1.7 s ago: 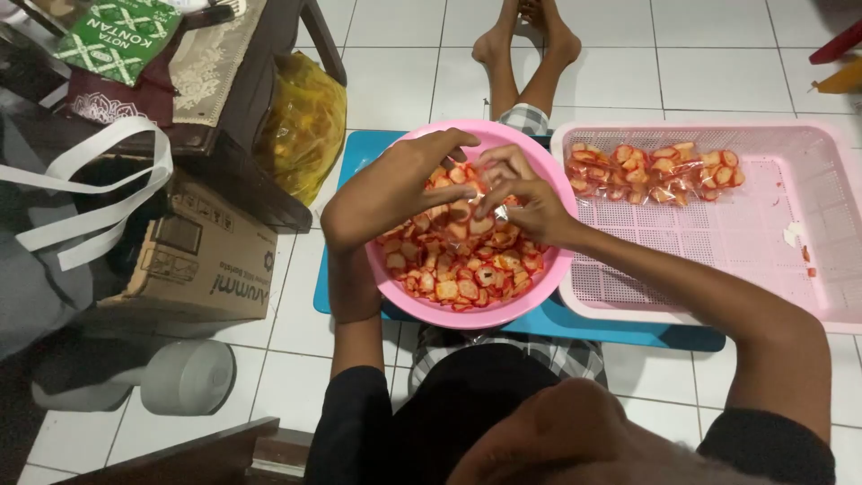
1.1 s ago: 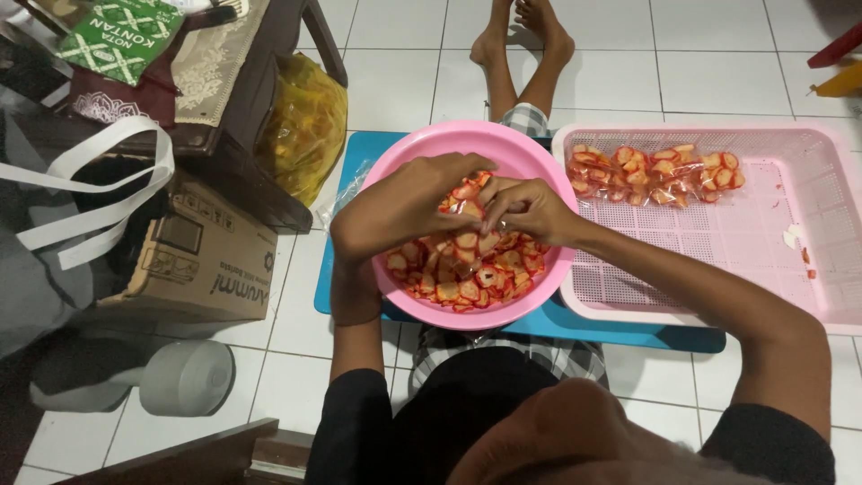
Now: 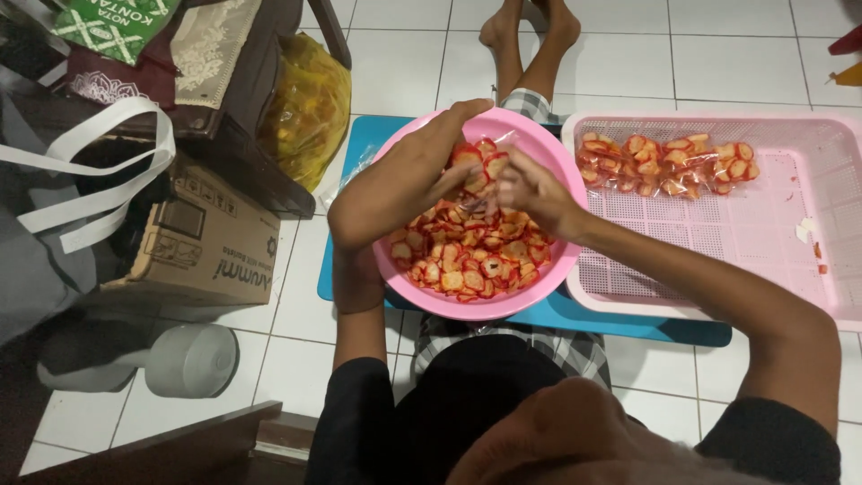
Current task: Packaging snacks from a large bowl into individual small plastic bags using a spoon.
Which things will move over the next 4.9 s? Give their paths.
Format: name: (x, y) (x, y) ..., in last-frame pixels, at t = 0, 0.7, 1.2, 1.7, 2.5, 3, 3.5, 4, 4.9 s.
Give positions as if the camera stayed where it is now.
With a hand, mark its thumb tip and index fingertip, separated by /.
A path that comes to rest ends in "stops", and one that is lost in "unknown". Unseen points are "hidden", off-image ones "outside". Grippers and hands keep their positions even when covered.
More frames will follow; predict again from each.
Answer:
filled clear snack bag: (481, 172) (479, 192) (477, 211) (641, 121) (650, 146) (631, 150) stops
left hand: (475, 167)/(487, 106) (478, 204)/(476, 171) (480, 190)/(479, 175) (470, 185)/(459, 151) (468, 200)/(466, 149) (413, 160)/(406, 130) (316, 173)/(315, 154) (228, 201)/(236, 191) (280, 239)/(293, 233)
right hand: (495, 199)/(490, 156) (489, 214)/(483, 191) (483, 221)/(479, 200) (664, 111)/(661, 88) (657, 141)/(679, 134) (570, 235)/(570, 205) (498, 319)/(491, 293) (464, 387)/(453, 394) (401, 367)/(379, 359)

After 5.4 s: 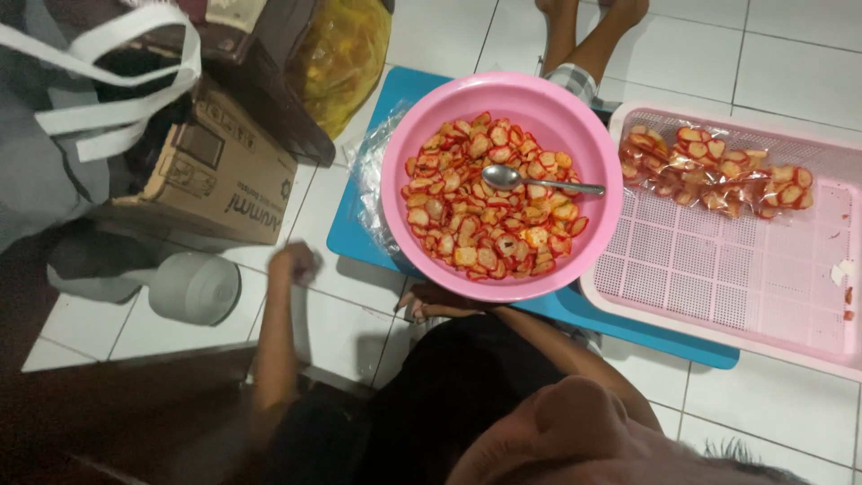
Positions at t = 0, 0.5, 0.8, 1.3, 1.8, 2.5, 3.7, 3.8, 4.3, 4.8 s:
small clear plastic bag: hidden hidden hidden (438, 321) (521, 326) (540, 114) (541, 139) (542, 140) (547, 135) (556, 138)
left hand: (310, 265)/(310, 268) (386, 343)/(375, 342) (389, 353)/(388, 351) (422, 343)/(407, 346) (478, 331)/(484, 335) (511, 126)/(504, 135) (536, 120)/(532, 114) (536, 126)/(530, 118) (548, 105)/(527, 107) (541, 132)/(543, 112)
right hand: (418, 312)/(402, 304) (416, 315)/(404, 310) (416, 315)/(406, 313) (438, 339)/(421, 309) (529, 347)/(519, 323) (568, 136)/(572, 91) (570, 148)/(568, 140) (582, 137)/(576, 132) (578, 138)/(572, 137) (577, 135)/(582, 145)

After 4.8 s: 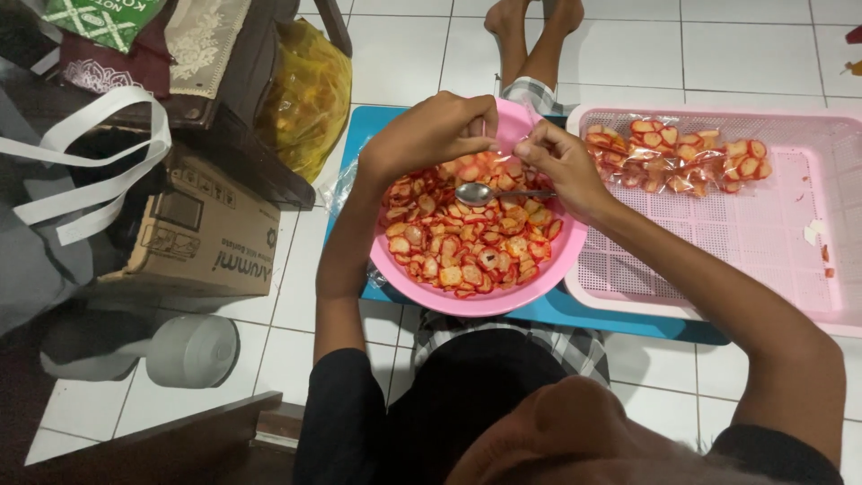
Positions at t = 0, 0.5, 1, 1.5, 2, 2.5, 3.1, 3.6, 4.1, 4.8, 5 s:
small clear plastic bag: (500, 154) (492, 153) (494, 167) (499, 165) (494, 163) (490, 162) (491, 166) (494, 164) (506, 153) (515, 128) (519, 124)
left hand: (484, 150)/(481, 132) (481, 132)/(475, 135) (484, 144)/(484, 161) (478, 168)/(480, 154) (478, 153)/(473, 150) (480, 141)/(472, 146) (482, 140)/(470, 156) (484, 138)/(476, 161) (490, 137)/(474, 167) (487, 91)/(497, 111) (499, 151)/(517, 67)
right hand: (520, 147)/(527, 156) (529, 144)/(518, 141) (511, 165)/(501, 163) (512, 156)/(520, 164) (527, 143)/(517, 143) (522, 145)/(515, 142) (516, 157)/(508, 148) (520, 148)/(522, 161) (577, 113)/(541, 96) (531, 144)/(526, 141) (529, 142)/(524, 139)

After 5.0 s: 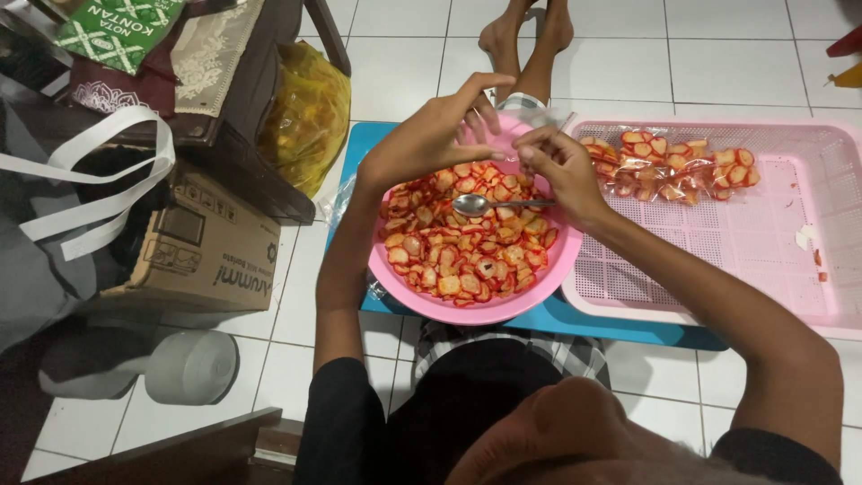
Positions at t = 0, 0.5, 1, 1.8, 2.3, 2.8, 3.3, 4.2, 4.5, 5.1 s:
small clear plastic bag: (512, 133) (501, 129) (499, 125) (467, 100) (462, 99) (458, 105) (456, 107) (457, 105) (452, 113) (448, 139)
metal spoon: (501, 203) (501, 203) (501, 203) (491, 201) (470, 182) (439, 233) (485, 269) (431, 206) (488, 176) (526, 176)
left hand: (494, 160)/(508, 78) (486, 134)/(501, 81) (483, 113)/(496, 82) (445, 96)/(448, 59) (431, 95)/(419, 108) (425, 98)/(418, 102) (424, 101)/(417, 105) (424, 100)/(414, 105) (422, 106)/(413, 105) (419, 124)/(419, 102)
right hand: (523, 151)/(518, 147) (531, 147)/(517, 152) (536, 142)/(522, 158) (501, 203)/(501, 193) (506, 184)/(503, 172) (492, 223)/(443, 224) (537, 252)/(495, 260) (477, 208)/(438, 199) (529, 185)/(510, 175) (545, 177)/(549, 161)

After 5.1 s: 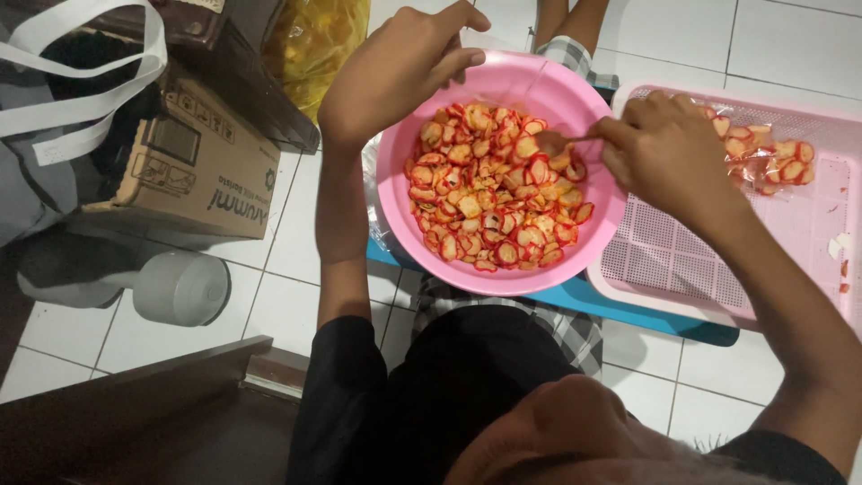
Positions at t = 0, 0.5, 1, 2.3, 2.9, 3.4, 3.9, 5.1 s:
small clear plastic bag: (505, 81) (500, 81) (499, 77) (501, 72) (507, 72) (508, 76) (503, 73) (545, 93)
metal spoon: (576, 139) (545, 149) (626, 118) (608, 131) (547, 149) (533, 154) (550, 138) (620, 124)
left hand: (475, 56)/(479, 26) (469, 60)/(472, 25) (468, 57)/(471, 21) (473, 55)/(476, 14) (480, 56)/(481, 15) (478, 58)/(479, 19) (473, 58)/(476, 18) (523, 106)/(550, 49)
right hand: (596, 143)/(603, 125) (563, 156)/(564, 137) (682, 115)/(683, 105) (644, 139)/(646, 120) (580, 154)/(567, 141) (561, 155)/(548, 145) (582, 147)/(569, 132) (689, 146)/(655, 113)

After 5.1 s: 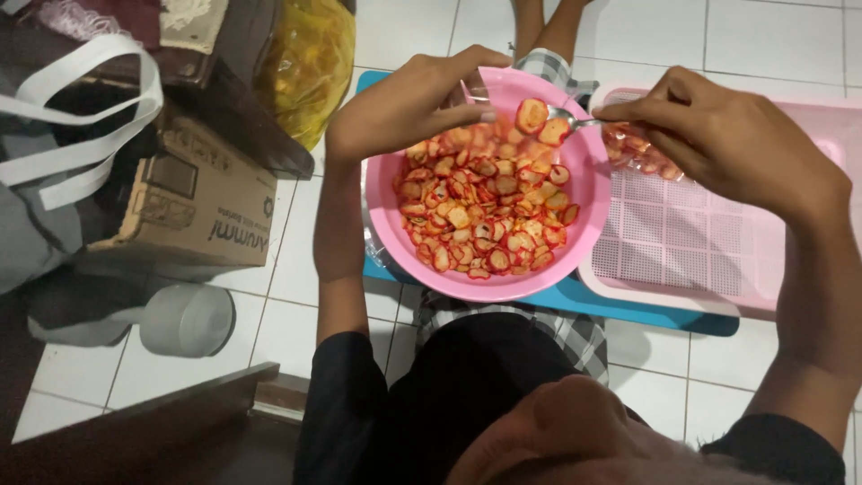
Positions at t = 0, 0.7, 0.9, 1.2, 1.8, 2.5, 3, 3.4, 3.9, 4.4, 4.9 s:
small clear plastic bag: (505, 101) (526, 107) (523, 109) (466, 93) (484, 68) (482, 69) (468, 63) (472, 66) (510, 76) (507, 85) (511, 85)
metal spoon: (583, 123) (542, 111) (539, 106) (551, 124) (570, 151) (538, 175) (536, 172) (586, 144) (647, 69) (591, 57) (566, 23)
left hand: (487, 115)/(504, 60) (481, 144)/(513, 105) (477, 140)/(529, 94) (451, 103)/(475, 76) (459, 53)/(469, 58) (489, 65)/(490, 62) (487, 66)/(492, 56) (496, 82)/(491, 74) (498, 122)/(523, 70) (507, 136)/(517, 81) (505, 121)/(530, 54)
right hand: (650, 138)/(614, 110) (599, 118)/(570, 105) (590, 110)/(571, 96) (702, 69)/(666, 50) (595, 145)/(599, 132) (558, 183)/(554, 165) (573, 166)/(554, 165) (642, 140)/(607, 132) (729, 70)/(685, 52) (663, 60)/(630, 44) (651, 26)/(612, 6)

